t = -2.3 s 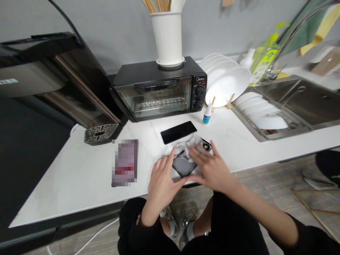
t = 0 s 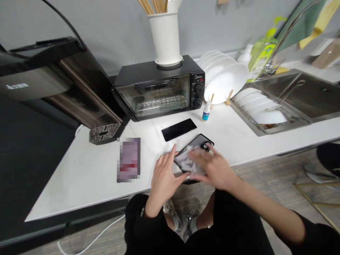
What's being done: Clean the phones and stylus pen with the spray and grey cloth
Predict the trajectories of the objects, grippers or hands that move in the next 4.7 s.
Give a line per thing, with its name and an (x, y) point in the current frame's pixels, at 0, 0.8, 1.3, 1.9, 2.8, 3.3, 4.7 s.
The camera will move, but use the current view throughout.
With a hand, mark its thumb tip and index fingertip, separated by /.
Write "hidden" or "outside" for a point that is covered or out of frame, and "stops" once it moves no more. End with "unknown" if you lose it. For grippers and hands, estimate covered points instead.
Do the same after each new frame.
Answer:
grey phone with black edges: (193, 154) (194, 154) (192, 153) (190, 153) (200, 143) (201, 141) (197, 144)
grey cloth: (192, 160) (182, 163) (180, 162) (199, 145) (211, 146) (215, 152) (244, 144)
left hand: (186, 172)/(176, 145) (185, 172)/(176, 145) (183, 171)/(175, 145) (186, 172)/(178, 148) (184, 155)/(177, 139) (212, 149)/(210, 151) (186, 148)/(190, 146)
right hand: (188, 182)/(187, 156) (187, 189)/(185, 160) (178, 189)/(178, 160) (192, 170)/(193, 151) (224, 135)/(219, 144) (223, 143)/(218, 155) (250, 140)/(244, 140)

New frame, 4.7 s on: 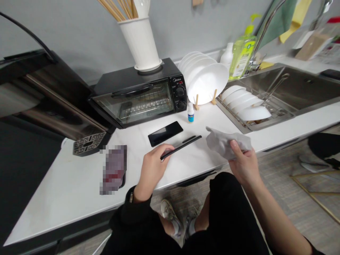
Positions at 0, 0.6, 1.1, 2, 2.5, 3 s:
grey phone with black edges: (181, 147) (176, 160) (177, 158) (179, 157) (180, 150) (180, 149)
grey cloth: (226, 144) (185, 145) (189, 144) (186, 149) (170, 157) (164, 158)
left hand: (171, 152)/(175, 150) (172, 165)/(177, 158) (171, 163)/(178, 157) (171, 165)/(178, 160) (171, 167)/(176, 167) (172, 165)/(176, 165)
right hand: (231, 139)/(227, 139) (189, 155)/(178, 143) (174, 168)/(179, 143) (167, 178)/(177, 147) (157, 196)/(163, 159) (157, 206)/(156, 167)

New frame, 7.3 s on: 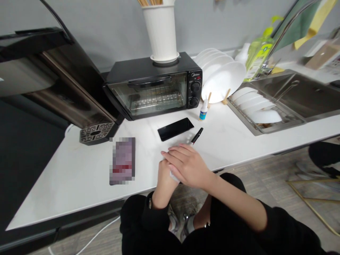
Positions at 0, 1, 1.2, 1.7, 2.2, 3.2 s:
grey cloth: (179, 156) (182, 150) (181, 149) (178, 156) (173, 162) (186, 138)
left hand: (178, 162)/(182, 164) (180, 158)/(183, 161) (179, 157)/(183, 159) (179, 160)/(182, 162) (177, 160)/(181, 162) (179, 156)/(183, 159)
right hand: (169, 164)/(163, 154) (179, 141)/(174, 142) (177, 142)/(172, 143) (175, 151)/(168, 148) (170, 157)/(169, 156) (179, 139)/(175, 141)

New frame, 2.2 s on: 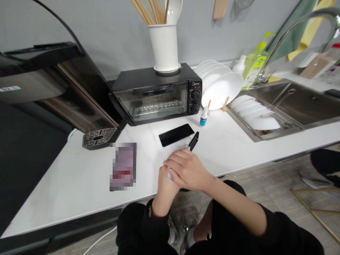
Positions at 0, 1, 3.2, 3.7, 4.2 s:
grey cloth: (174, 167) (187, 144) (183, 151) (182, 152) (188, 144)
right hand: (171, 163)/(170, 162) (180, 145)/(176, 147) (171, 167)/(164, 162) (175, 159)/(170, 157) (182, 144)/(177, 146)

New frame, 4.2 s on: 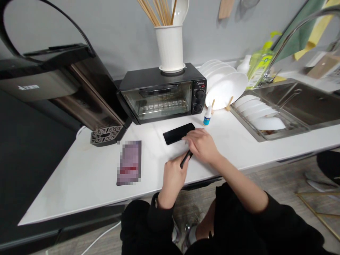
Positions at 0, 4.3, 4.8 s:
grey cloth: (191, 142) (186, 149) (194, 145)
left hand: (185, 159)/(187, 159) (181, 160)/(185, 164) (189, 149)/(191, 148)
right hand: (186, 142)/(181, 144) (176, 160)/(169, 156) (201, 135)/(180, 140)

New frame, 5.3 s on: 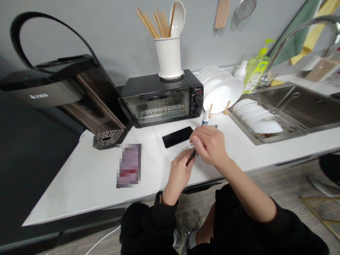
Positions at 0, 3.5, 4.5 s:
grey cloth: (205, 138) (189, 152) (193, 150)
left hand: (190, 156)/(194, 153) (192, 158)/(190, 153) (183, 165)/(189, 165)
right hand: (188, 140)/(188, 148) (182, 137)/(186, 147) (182, 161)/(180, 157)

